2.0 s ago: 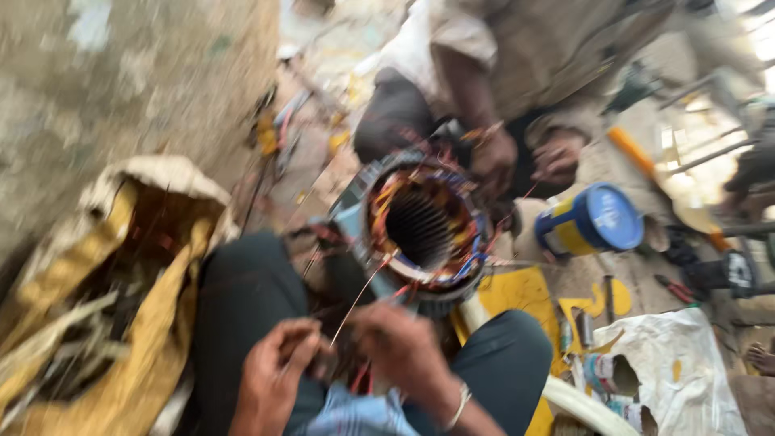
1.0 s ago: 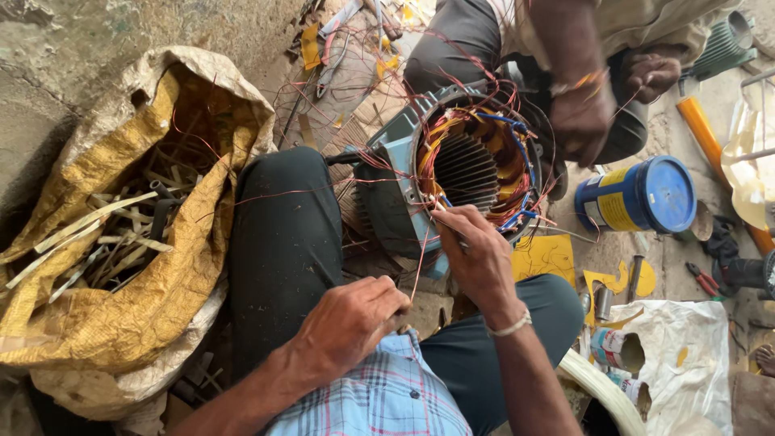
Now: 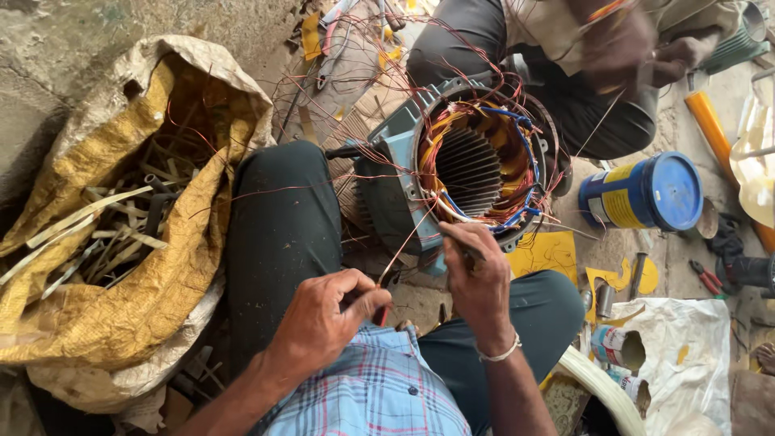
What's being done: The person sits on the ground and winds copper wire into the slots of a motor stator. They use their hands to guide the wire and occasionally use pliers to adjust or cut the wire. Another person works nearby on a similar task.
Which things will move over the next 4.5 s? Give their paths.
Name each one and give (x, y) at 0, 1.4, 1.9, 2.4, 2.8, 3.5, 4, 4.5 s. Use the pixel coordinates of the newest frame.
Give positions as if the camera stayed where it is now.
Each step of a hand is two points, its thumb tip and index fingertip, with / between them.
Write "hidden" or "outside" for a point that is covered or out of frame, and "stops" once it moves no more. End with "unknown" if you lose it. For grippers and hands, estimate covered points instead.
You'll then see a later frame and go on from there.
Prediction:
small flat metal scraper blade: (465, 248) (401, 268) (389, 310) (433, 260) (370, 290) (465, 252) (464, 246) (436, 261)
copper wire lead: (404, 246) (390, 246) (397, 241) (390, 227) (388, 229) (386, 218) (429, 255) (412, 250)
left hand: (384, 298)/(377, 299) (363, 286)/(360, 270) (359, 280)/(367, 283) (336, 273)/(356, 279) (338, 282)/(350, 284) (315, 235)/(339, 220) (444, 337)/(424, 333) (409, 330)/(393, 324)
right hand: (449, 238)/(445, 222) (397, 258)/(395, 247) (390, 284)/(381, 271) (411, 257)/(406, 239) (374, 281)/(365, 265) (447, 248)/(444, 230) (451, 245)/(448, 227) (423, 269)/(416, 252)

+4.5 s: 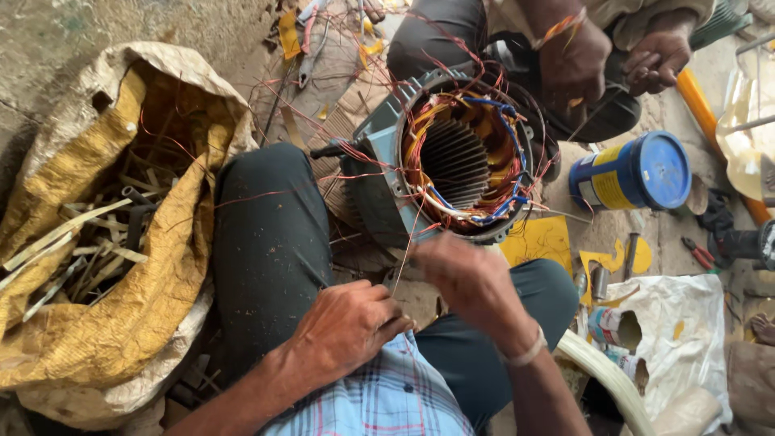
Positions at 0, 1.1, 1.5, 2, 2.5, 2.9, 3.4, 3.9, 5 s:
small flat metal scraper blade: (432, 258) (399, 303) (387, 300) (487, 244) (457, 267) (432, 286) (401, 310) (461, 259) (467, 258)
copper wire lead: (408, 248) (392, 241) (389, 233) (424, 251) (411, 251) (402, 242) (395, 238) (410, 232) (389, 233)
left hand: (410, 328)/(393, 324) (367, 287)/(375, 290) (337, 269)/(358, 281) (406, 328)/(429, 317) (385, 326)/(401, 324) (373, 323)/(388, 312) (357, 302)/(375, 292) (396, 286)/(392, 284) (350, 283)/(356, 285)
right hand: (420, 267)/(411, 250) (388, 279)/(378, 257) (380, 277)/(371, 258) (463, 242)/(458, 223) (419, 315)/(401, 296) (409, 281)/(395, 260) (395, 296)/(381, 278) (442, 251)/(436, 232) (447, 249)/(443, 232)

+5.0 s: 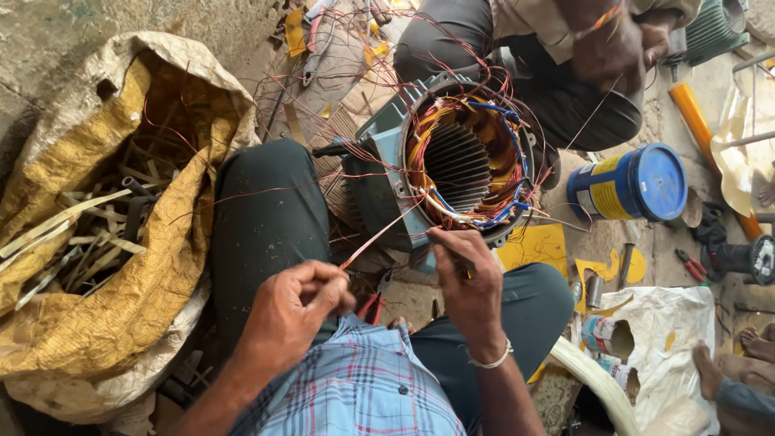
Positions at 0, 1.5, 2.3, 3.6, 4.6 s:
small flat metal scraper blade: (458, 260) (454, 243) (482, 280) (479, 272) (459, 269)
copper wire lead: (381, 233) (406, 243) hidden hidden hidden
copper wire lead: (257, 190) (257, 190) (257, 190) (352, 166) hidden
left hand: (341, 280)/(347, 282) (358, 307)/(370, 303) (328, 252)/(316, 296) (463, 201)/(471, 188) (460, 184)/(461, 168)
right hand: (439, 250)/(435, 233) (427, 244)/(426, 226) (469, 272)/(472, 256) (472, 274)/(471, 261) (448, 271)/(447, 256)

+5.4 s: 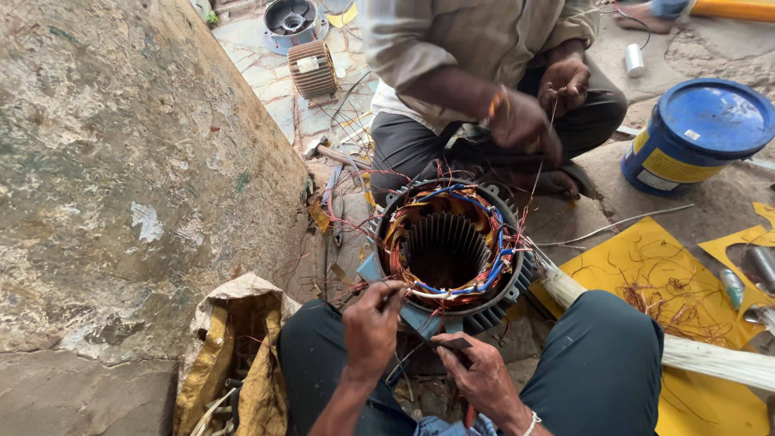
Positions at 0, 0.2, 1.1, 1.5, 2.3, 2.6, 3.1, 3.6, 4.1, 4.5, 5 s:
left hand: (403, 287)/(402, 278) (395, 296)/(393, 285) (341, 315)/(364, 294) (355, 315)/(360, 292) (380, 326)/(385, 300) (403, 326)/(408, 301) (405, 300)/(410, 282) (405, 307)/(402, 289) (407, 290)/(403, 285) (409, 287)/(406, 283) (404, 285)/(404, 285)

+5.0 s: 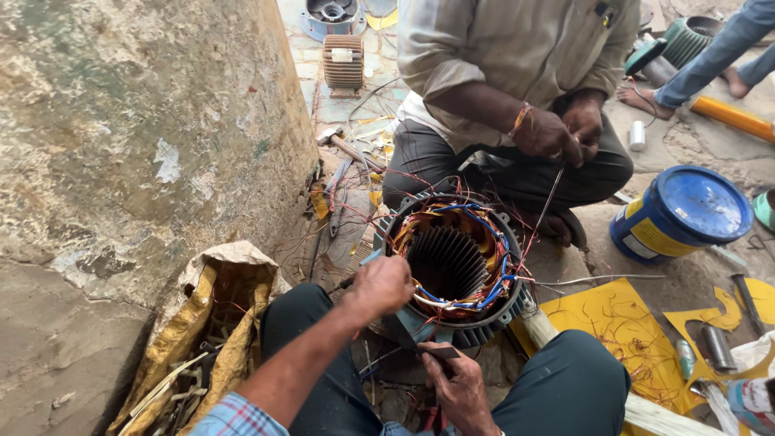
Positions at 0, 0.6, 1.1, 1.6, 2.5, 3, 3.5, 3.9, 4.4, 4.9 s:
small flat metal scraper blade: (441, 352) (442, 354) (442, 355) (442, 356) (422, 349) (390, 379) (396, 350) (400, 341) hidden hidden
copper wire lead: hidden (425, 275) (425, 275) (401, 322) (379, 345) (363, 353) (367, 350) (368, 352) (359, 348) (362, 348)
left hand: (406, 287)/(405, 287) (408, 287)/(408, 287) (403, 289)/(401, 297) (394, 353)/(397, 356) (364, 395)/(370, 396) (351, 399)/(357, 405) (351, 402)/(357, 408) (350, 401)/(357, 408) (344, 394)/(349, 395) (342, 398)/(349, 395)
right hand: (427, 358)/(421, 348) (427, 361)/(422, 350) (427, 360)/(423, 349) (425, 360)/(420, 348) (405, 344)/(401, 331) (379, 374)/(370, 360) (378, 355)/(367, 342) (380, 351)/(370, 335) (369, 357)/(356, 347) (368, 382)/(352, 363)

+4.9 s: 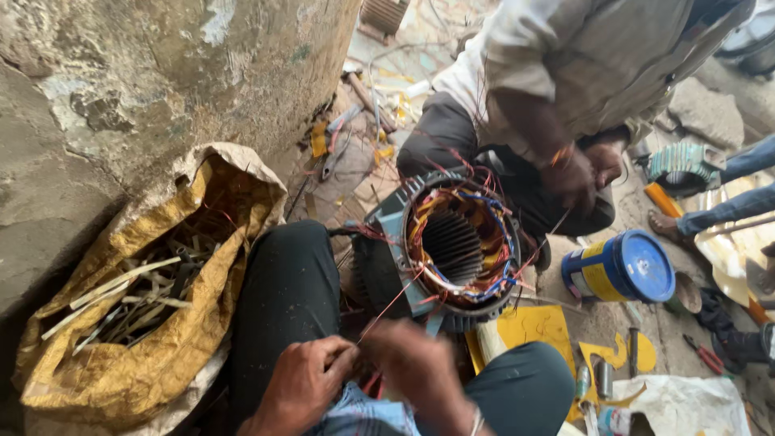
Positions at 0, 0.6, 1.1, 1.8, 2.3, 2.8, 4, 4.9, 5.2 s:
small flat metal scraper blade: hidden hidden (437, 324) (441, 306) (422, 311) (383, 358) (451, 303) (458, 308) (421, 312)
copper wire lead: (387, 306) (390, 300) (382, 309) (395, 308) (389, 298) (389, 298) (400, 319) (411, 310) (387, 303)
left hand: (355, 350)/(356, 349) (355, 347)/(355, 346) (346, 357)/(353, 324) (382, 351)/(391, 351) (364, 356)/(373, 357) (356, 352)/(368, 352) (352, 378)/(368, 359) (384, 355)/(398, 363) (354, 338)/(373, 341)
right hand: (386, 341)/(378, 319) (380, 333)/(373, 318) (423, 316)/(419, 298) (422, 299)/(422, 280) (403, 299)/(399, 288) (382, 335)/(381, 331) (434, 310)/(430, 295) (441, 307)/(439, 290) (405, 301)/(404, 284)

